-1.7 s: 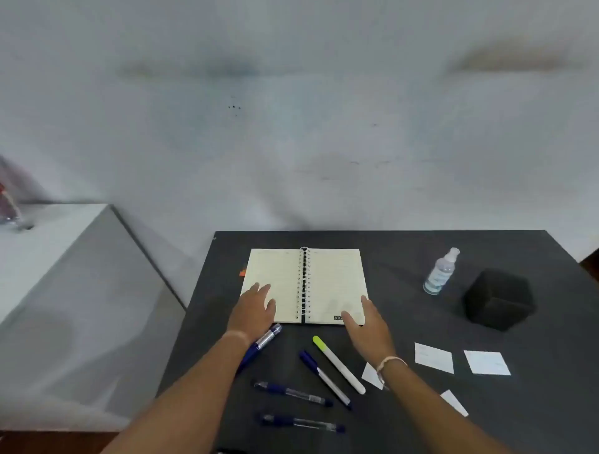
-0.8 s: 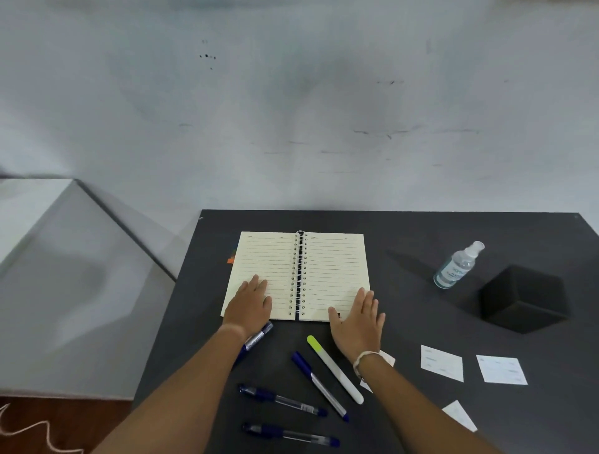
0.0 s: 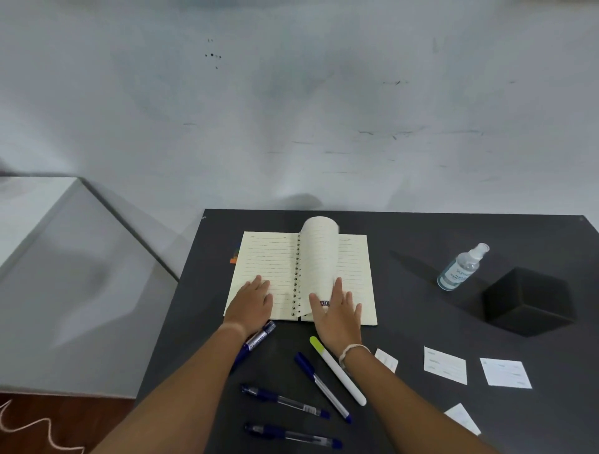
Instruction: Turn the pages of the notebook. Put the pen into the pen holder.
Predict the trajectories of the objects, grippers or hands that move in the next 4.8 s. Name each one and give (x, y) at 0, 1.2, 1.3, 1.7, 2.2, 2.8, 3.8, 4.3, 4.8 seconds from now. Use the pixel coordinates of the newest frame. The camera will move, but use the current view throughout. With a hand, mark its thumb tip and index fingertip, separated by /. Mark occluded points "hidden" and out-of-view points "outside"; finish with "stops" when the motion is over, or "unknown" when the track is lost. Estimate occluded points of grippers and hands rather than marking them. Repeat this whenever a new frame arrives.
thick blue marker: (255, 342) (255, 342) (255, 342) (255, 342) (255, 342) (255, 342) (251, 348) (231, 352) (216, 452)
white and yellow highlighter: (339, 372) (339, 372) (339, 372) (339, 372) (339, 372) (339, 372) (328, 360) (319, 350) (320, 369)
left hand: (269, 293)/(267, 279) (244, 254)/(256, 265) (241, 265)/(252, 266) (228, 284)/(243, 261) (235, 297)/(242, 279) (239, 311)/(242, 298) (250, 353)/(249, 344) (231, 360)/(225, 365) (212, 453)/outside
right hand: (313, 293)/(338, 277) (277, 284)/(260, 289) (281, 285)/(266, 289) (317, 298)/(316, 287) (328, 311)/(334, 293) (330, 321)/(337, 299) (330, 361)/(328, 347) (320, 358)/(322, 359) (318, 379)/(323, 373)

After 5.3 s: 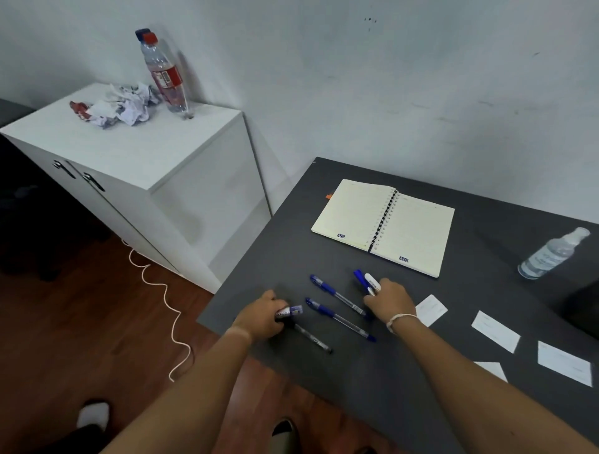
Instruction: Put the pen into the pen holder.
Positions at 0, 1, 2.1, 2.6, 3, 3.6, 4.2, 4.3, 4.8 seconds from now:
thick blue marker: (285, 313) (259, 303) (251, 283) (257, 279) (262, 272) (303, 243) (391, 242) (415, 241) (581, 259)
white and yellow highlighter: (374, 286) (360, 282) (333, 280) (343, 272) (348, 276) (385, 265) (514, 300) (553, 311) outside
white pen with blue cap: (370, 289) (355, 287) (330, 286) (339, 276) (344, 280) (379, 267) (501, 307) (540, 319) outside
black gel pen: (305, 333) (272, 291) (258, 270) (264, 264) (267, 266) (314, 245) (391, 255) (415, 259) (585, 256)
blue gel pen: (340, 297) (340, 297) (328, 271) (332, 271) (336, 273) (371, 257) (499, 299) (536, 310) outside
blue gel pen: (340, 319) (340, 319) (324, 276) (330, 272) (333, 277) (370, 261) (497, 302) (534, 313) outside
left hand: (279, 320)/(283, 314) (257, 314)/(265, 301) (256, 292)/(261, 276) (260, 287)/(266, 272) (261, 280)/(274, 269) (314, 254)/(304, 255) (409, 246)/(403, 256) (434, 244)/(430, 257) outside
right hand: (369, 298)/(377, 296) (363, 298)/(361, 297) (330, 292)/(336, 288) (339, 281)/(344, 278) (347, 286)/(351, 285) (375, 278)/(380, 281) (485, 296)/(484, 299) (520, 306)/(518, 311) outside

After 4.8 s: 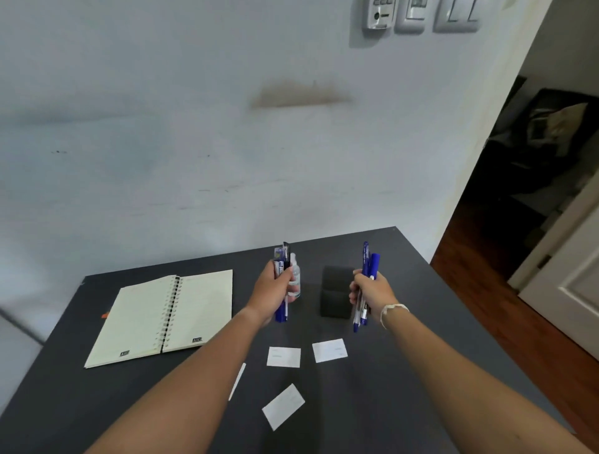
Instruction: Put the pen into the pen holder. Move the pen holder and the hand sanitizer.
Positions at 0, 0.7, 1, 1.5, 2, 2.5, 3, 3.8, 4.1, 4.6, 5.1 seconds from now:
thick blue marker: (280, 281) (319, 250) (318, 253) (324, 265) (327, 276) stops
white and yellow highlighter: (317, 296) (357, 262) (348, 268) (348, 271) stops
white pen with blue cap: (370, 284) (374, 250) (365, 256) (359, 256) (346, 267) hidden hidden hidden hidden hidden hidden
black gel pen: (286, 276) (324, 239) (322, 244) (325, 250) hidden hidden hidden hidden hidden hidden hidden
blue gel pen: (362, 283) (373, 243) (363, 248) (346, 266) hidden hidden hidden hidden hidden hidden hidden
blue gel pen: (360, 286) (371, 246) (361, 250) (344, 269) hidden hidden hidden hidden hidden hidden hidden
left hand: (291, 267)/(294, 267) (326, 238)/(329, 238) (326, 245)/(328, 240) (330, 250)/(332, 249) (326, 247)/(331, 246) (317, 232)/(324, 233) (307, 248)/(314, 247) (274, 287)/(280, 287) (268, 296)/(274, 297) (253, 320)/(259, 321) (269, 314)/(275, 314)
right hand: (355, 280)/(354, 277) (367, 237)/(363, 241) (354, 246)/(354, 245) (344, 250)/(347, 252) (353, 245)/(350, 247) (362, 233)/(358, 235) (359, 247)/(356, 251) (334, 293)/(328, 293) (332, 309)/(326, 312) (324, 337)/(318, 342) (340, 323)/(337, 328)

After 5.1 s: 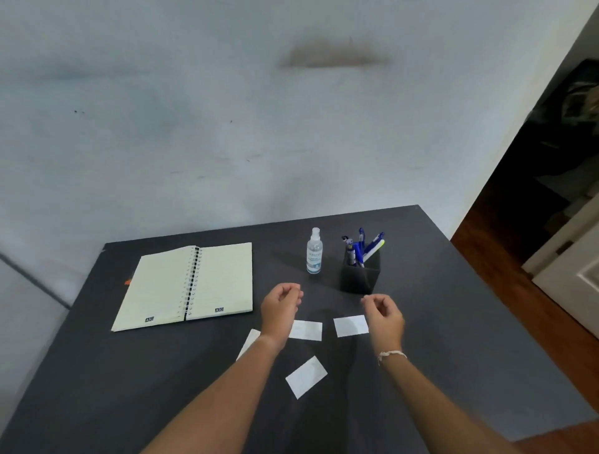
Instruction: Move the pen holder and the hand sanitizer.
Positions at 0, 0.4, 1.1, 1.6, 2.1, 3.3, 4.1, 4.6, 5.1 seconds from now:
thick blue marker: (351, 255) (351, 255) (353, 230) (349, 208) (341, 202) stops
white and yellow highlighter: (373, 251) (373, 251) (374, 224) (366, 203) (356, 198) stops
black square pen holder: (360, 271) (360, 271) (363, 246) (358, 223) (349, 215) stops
hand sanitizer spray bottle: (314, 252) (314, 252) (314, 252) (314, 252) (314, 252) (314, 252) (328, 245) (382, 235) (388, 219)
left hand: (296, 287)/(302, 288) (342, 269)/(339, 264) (355, 241)/(347, 239) (352, 218)/(343, 217) (345, 211)/(337, 210) (304, 271)/(296, 263) (304, 262)/(295, 249) (327, 260)/(318, 246) (332, 259)/(324, 246)
right hand: (367, 299)/(364, 304) (383, 273)/(383, 264) (380, 243)/(381, 233) (374, 220)/(373, 210) (363, 215)/(362, 205) (324, 258)/(328, 242) (320, 250)/(325, 238) (383, 228)/(383, 221) (390, 206)/(385, 207)

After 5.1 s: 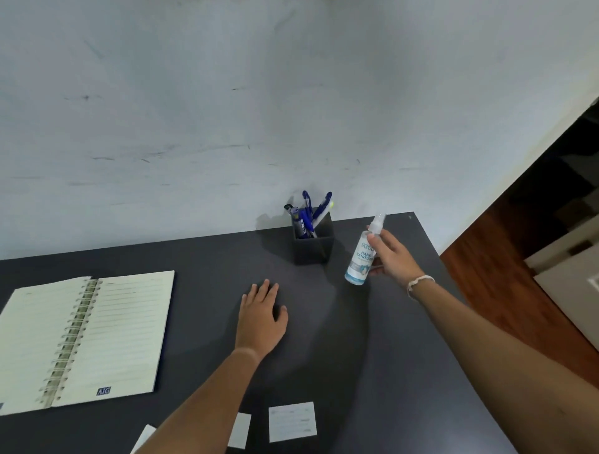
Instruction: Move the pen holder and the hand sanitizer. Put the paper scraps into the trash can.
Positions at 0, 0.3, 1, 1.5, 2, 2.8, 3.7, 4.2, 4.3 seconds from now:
hand sanitizer spray bottle: (364, 252) (359, 229) (348, 216) stops
white paper scrap: (144, 438) (144, 438) (144, 438) (144, 438) (144, 438) hidden (169, 427) (172, 431) (173, 430)
white paper scrap: (240, 431) (240, 431) (240, 431) (240, 431) (240, 431) (240, 431) (227, 424) stops
left hand: (282, 302)/(275, 279) (287, 292)/(280, 269) (288, 295)/(280, 272) (289, 295)/(280, 272) (290, 293)/(277, 269) (195, 390)/(179, 353) outside/(135, 450) outside/(144, 447) outside/(144, 448)
right hand: (368, 234)/(362, 233) (359, 211)/(356, 209) (346, 209)/(342, 198) (347, 212)/(345, 197) (359, 207)/(362, 191) (304, 361)/(306, 321) (227, 446)/(241, 408) (229, 434)/(237, 408) (229, 433)/(236, 409)

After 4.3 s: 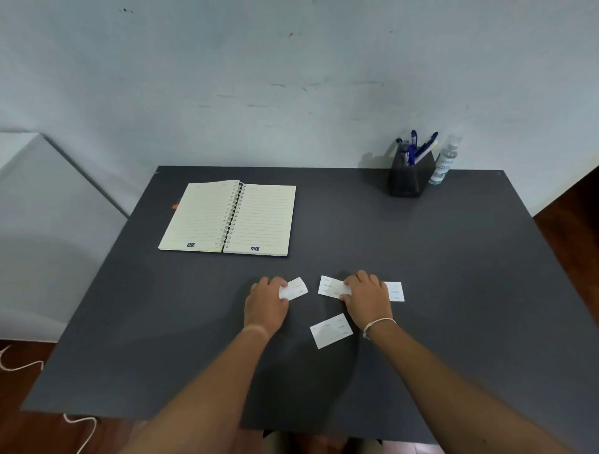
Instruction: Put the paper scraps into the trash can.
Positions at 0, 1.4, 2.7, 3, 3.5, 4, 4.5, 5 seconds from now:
white paper scrap: (293, 289) (304, 285) (309, 285) (305, 289) (301, 296) (302, 293) (302, 294) (310, 283)
white paper scrap: (334, 287) (343, 286) (312, 286) (306, 290) (302, 297) (303, 295) (303, 295) (310, 284)
white paper scrap: (331, 331) (331, 331) (329, 330) (330, 327) (331, 317) (331, 307) (332, 300) (326, 284)
left hand: (282, 296)/(284, 285) (295, 285)/(299, 275) (297, 285)/(297, 283) (294, 291)/(292, 285) (291, 298)/(290, 292) (292, 296)/(294, 289) (292, 296)/(293, 290) (300, 283)/(301, 279)
right hand: (341, 289)/(345, 279) (350, 285)/(341, 281) (336, 327)/(333, 306) (330, 332)/(334, 305) (333, 320)/(336, 307) (332, 313)/(338, 286) (330, 306)/(335, 295) (325, 291)/(328, 277)

